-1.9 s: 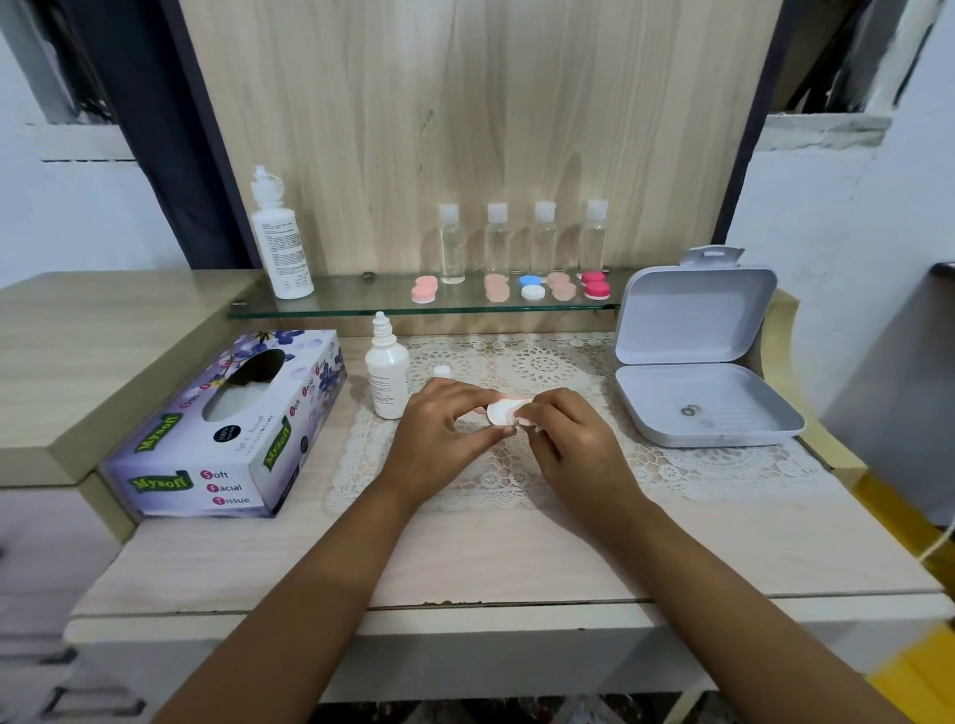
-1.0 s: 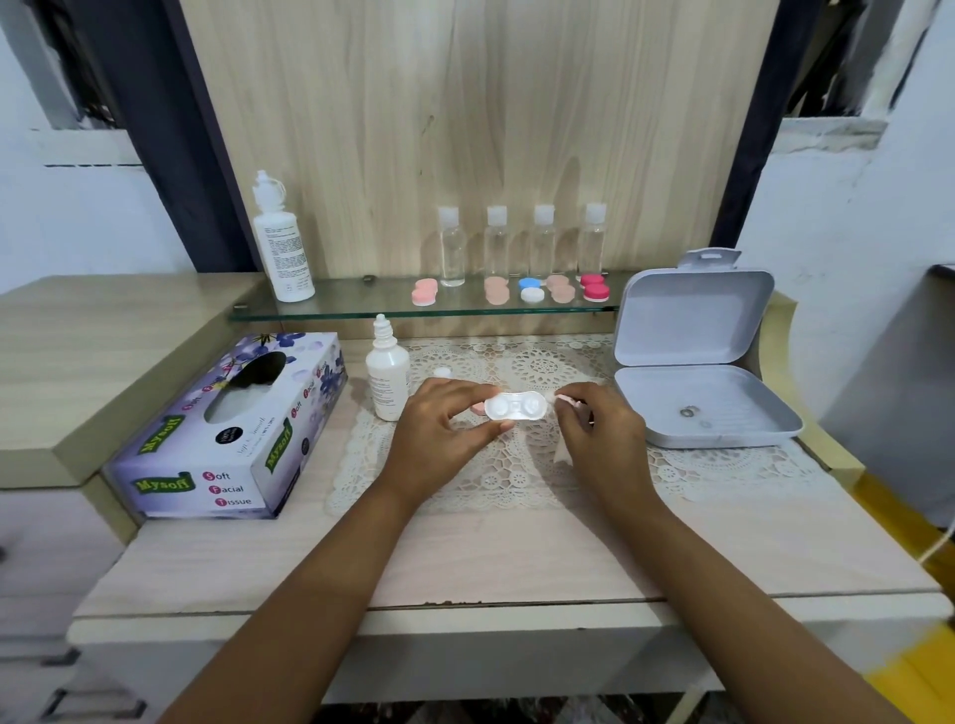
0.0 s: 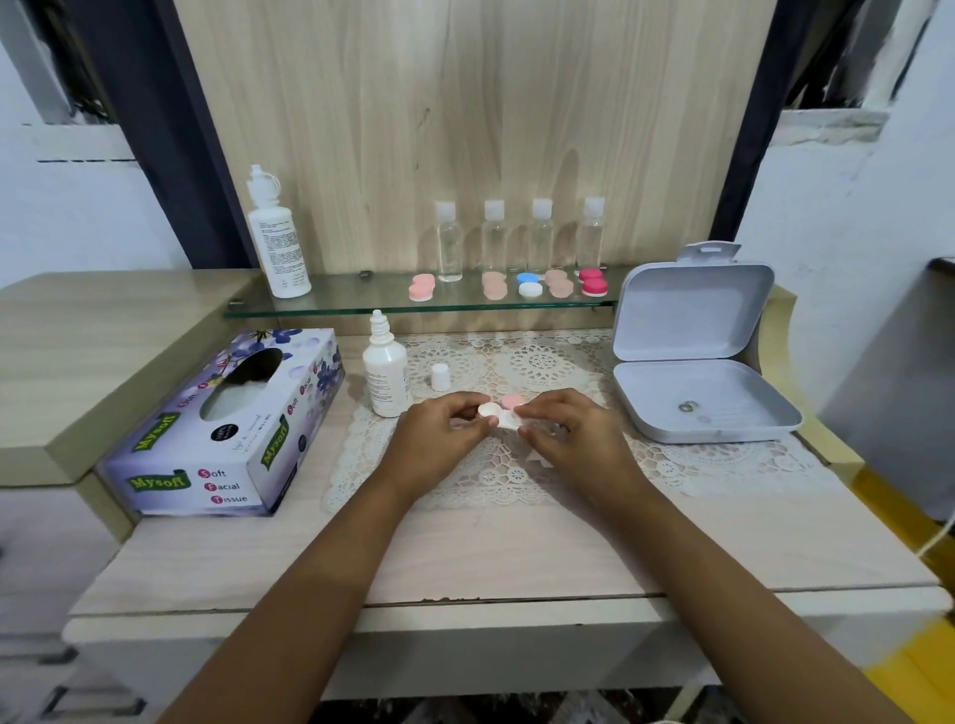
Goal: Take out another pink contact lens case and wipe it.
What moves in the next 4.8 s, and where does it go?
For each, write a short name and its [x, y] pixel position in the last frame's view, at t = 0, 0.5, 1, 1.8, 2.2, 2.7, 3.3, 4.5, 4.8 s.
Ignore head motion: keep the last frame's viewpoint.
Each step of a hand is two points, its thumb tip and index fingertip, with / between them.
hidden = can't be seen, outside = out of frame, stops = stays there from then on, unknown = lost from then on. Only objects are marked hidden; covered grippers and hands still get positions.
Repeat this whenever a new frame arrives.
crumpled white tissue: [543, 427] hidden hidden [544, 433] [554, 417] [473, 432] [191, 537] outside outside
left hand: [495, 417]/[493, 397] [498, 428]/[492, 413] [499, 430]/[494, 414] [498, 445]/[477, 411] [473, 455]/[462, 418] [409, 487]/[410, 453] [127, 612]/[148, 553] outside outside
right hand: [527, 425]/[518, 405] [532, 431]/[519, 415] [532, 441]/[517, 412] [551, 453]/[549, 449] [562, 416]/[554, 401] [479, 424]/[470, 403] [202, 528]/[191, 501] outside outside

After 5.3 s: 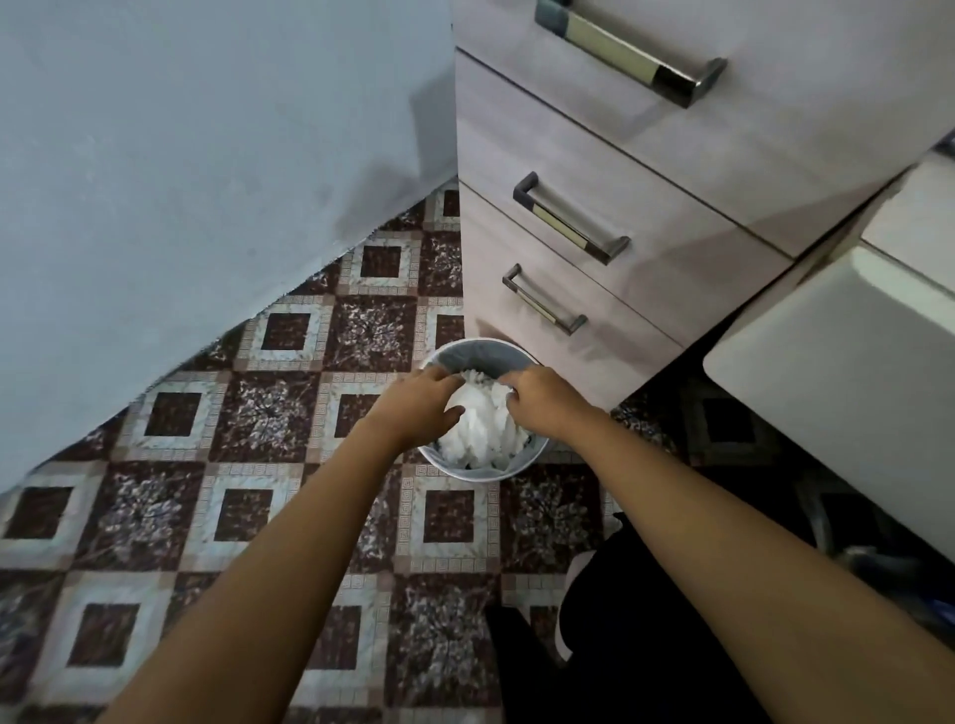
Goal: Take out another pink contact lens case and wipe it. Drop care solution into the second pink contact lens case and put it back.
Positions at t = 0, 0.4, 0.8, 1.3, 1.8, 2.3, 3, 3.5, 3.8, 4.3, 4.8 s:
left hand: [463, 405]/[462, 370] [465, 384]/[459, 354] [473, 336]/[472, 301] [743, 229]/[738, 122] outside outside outside outside outside outside outside
right hand: [509, 392]/[502, 380] [502, 378]/[493, 369] [516, 324]/[505, 316] [870, 181]/[799, 97] unknown

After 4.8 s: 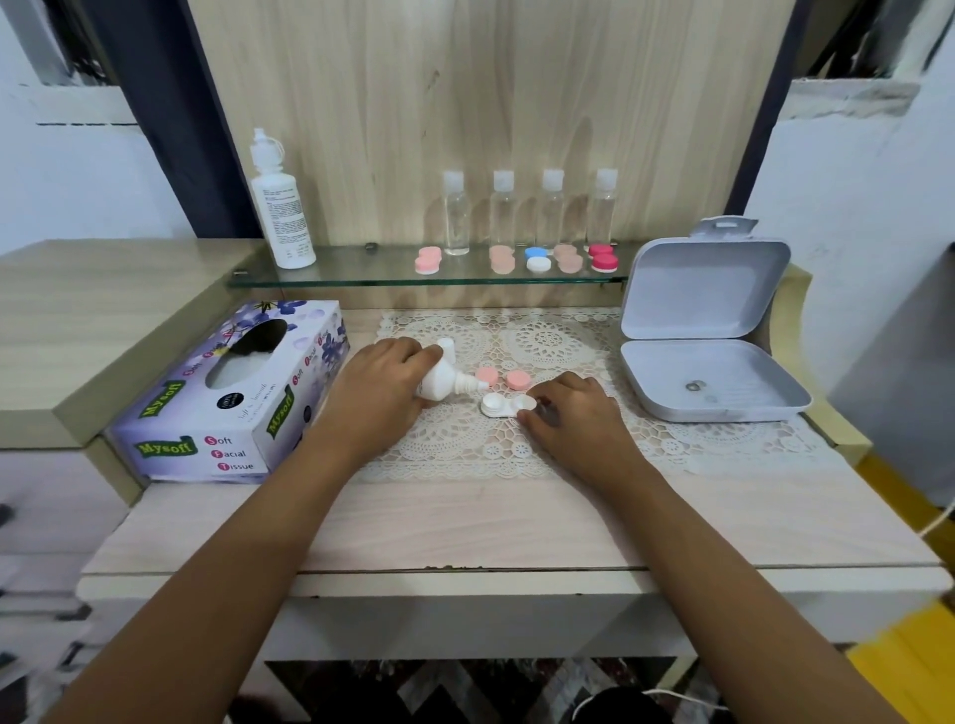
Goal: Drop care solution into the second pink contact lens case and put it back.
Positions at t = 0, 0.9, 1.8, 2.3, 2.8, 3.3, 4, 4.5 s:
small white solution bottle: [437, 376] [449, 373] [449, 372] [449, 374] [471, 373] [479, 373] stops
left hand: [420, 406]/[429, 356] [413, 373]/[445, 349] [414, 382]/[443, 351] [424, 396]/[441, 355] [444, 383]/[463, 348] [451, 380]/[474, 348] [449, 376]/[473, 348] [459, 389]/[471, 350]

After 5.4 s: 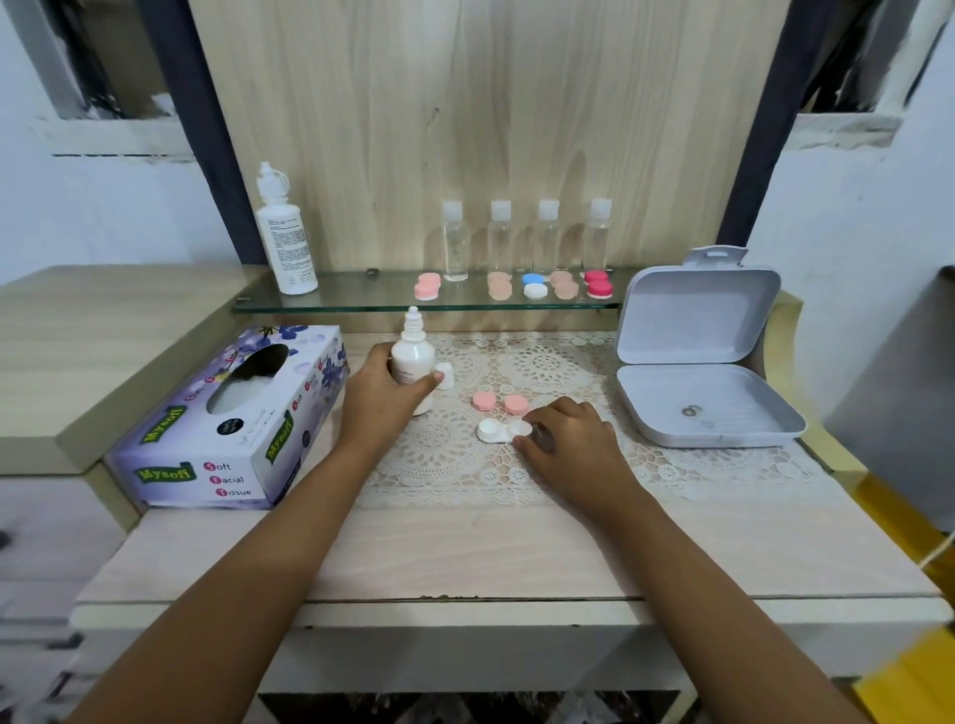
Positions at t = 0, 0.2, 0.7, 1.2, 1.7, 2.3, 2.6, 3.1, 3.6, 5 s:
pink lens case cap: [483, 402] [483, 402] [483, 402] [486, 401] [481, 395] [490, 424] stops
left hand: [441, 369]/[409, 348] [428, 365]/[391, 353] [430, 373]/[360, 327] [481, 389]/[484, 366] [487, 399]/[484, 384] [495, 430]/[496, 414] [502, 436]/[489, 421] [495, 434]/[496, 403] [510, 435]/[488, 406] [495, 433]/[485, 421]

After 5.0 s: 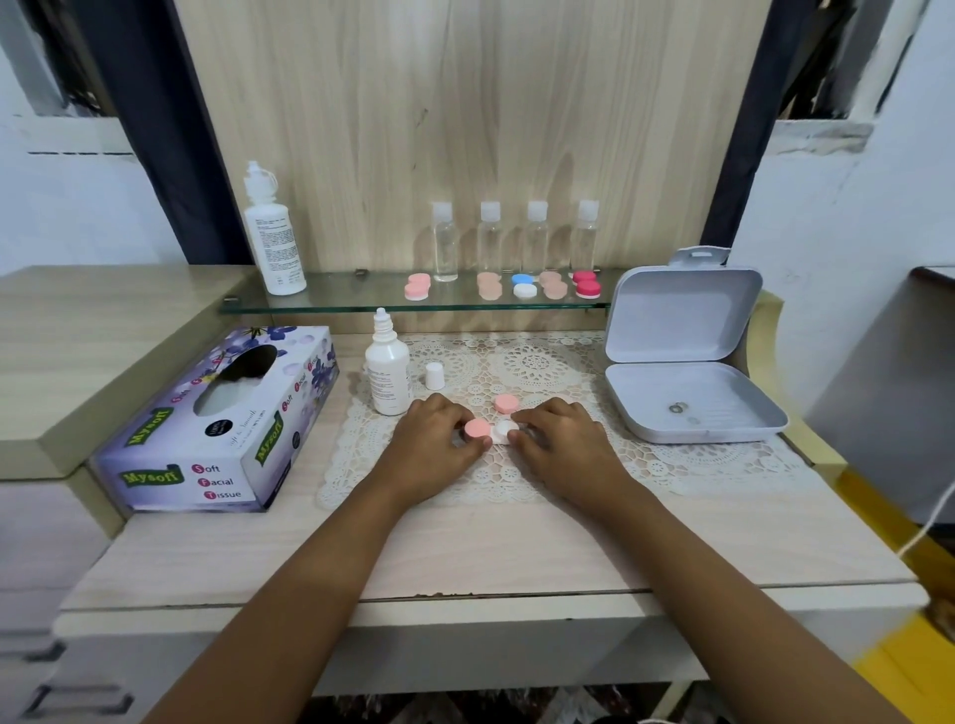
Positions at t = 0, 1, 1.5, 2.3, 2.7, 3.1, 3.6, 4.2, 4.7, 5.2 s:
white contact lens case base: [492, 433] [491, 431] [489, 432] [491, 433] [491, 433] [491, 433] [491, 432] [492, 432] [490, 428] [474, 325]
pink lens case cap: [477, 428] [475, 427] [475, 428] [477, 428] [476, 429] [476, 428] [477, 428] [477, 428] [475, 425] [466, 328]
pink lens case cap: [506, 403] [512, 400] [504, 425] [506, 426] [505, 426] [506, 427] [506, 426] [507, 427] [502, 420] [480, 312]
left hand: [487, 432]/[477, 420] [488, 434]/[474, 418] [488, 434]/[474, 419] [484, 432]/[483, 419] [485, 432]/[483, 420] [484, 432]/[484, 421] [484, 432]/[484, 419] [485, 434]/[485, 420] [477, 433]/[482, 418] [471, 329]/[459, 328]
right hand: [513, 428]/[509, 415] [512, 398]/[502, 387] [500, 427]/[491, 410] [505, 434]/[494, 409] [502, 437]/[490, 407] [493, 438]/[505, 424] [489, 438]/[503, 422] [494, 434]/[494, 421] [498, 436]/[502, 399] [502, 429]/[512, 427]

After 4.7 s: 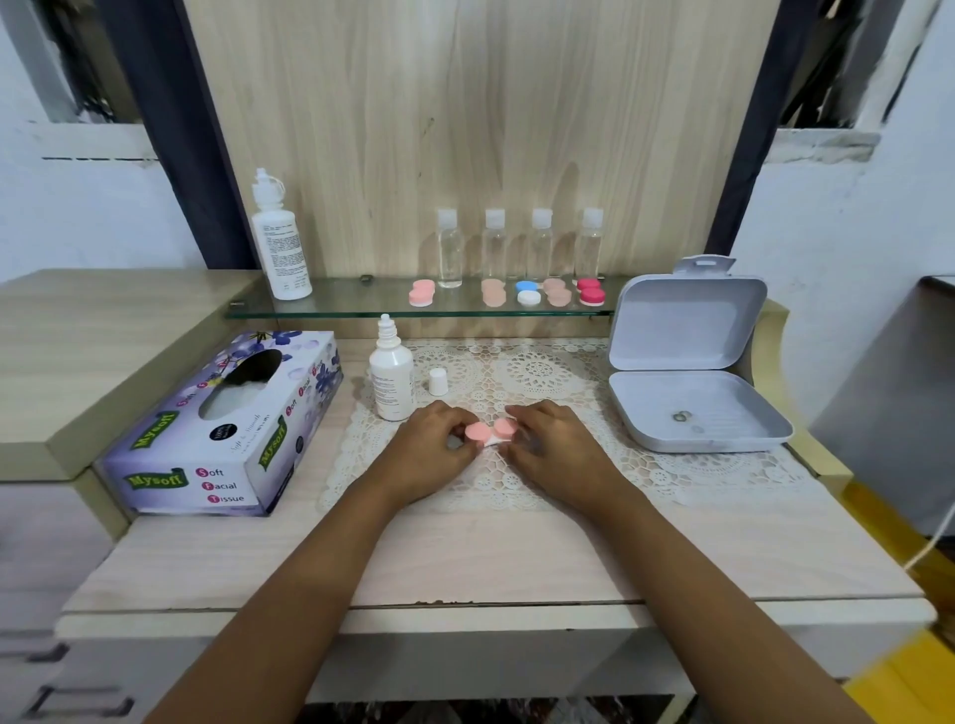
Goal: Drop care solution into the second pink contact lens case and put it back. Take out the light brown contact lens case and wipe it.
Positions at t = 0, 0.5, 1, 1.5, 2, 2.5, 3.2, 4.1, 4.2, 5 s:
white contact lens case base: [492, 434] [478, 331] [461, 292] stops
pink lens case cap: [477, 431] [470, 334] hidden hidden hidden hidden [455, 296] stops
pink lens case cap: [504, 427] [484, 319] [461, 285] stops
light brown contact lens case: [494, 293] [494, 293] [494, 293] [494, 293] [495, 289] [491, 288] [476, 425] [488, 438] stops
left hand: [480, 439]/[484, 425] [475, 335]/[463, 334] [464, 290]/[446, 289] [469, 289]/[446, 287] [508, 294]/[475, 300] [494, 295]/[482, 296] [463, 435]/[471, 420] [483, 440]/[483, 423] [483, 442]/[483, 428] [479, 441]/[468, 431]
right hand: [501, 443]/[505, 405] [504, 436]/[515, 434] [503, 435]/[514, 432] [503, 437]/[521, 446] [503, 436]/[524, 447] [503, 437]/[524, 445] [502, 436]/[511, 423] [492, 439]/[490, 427] stops

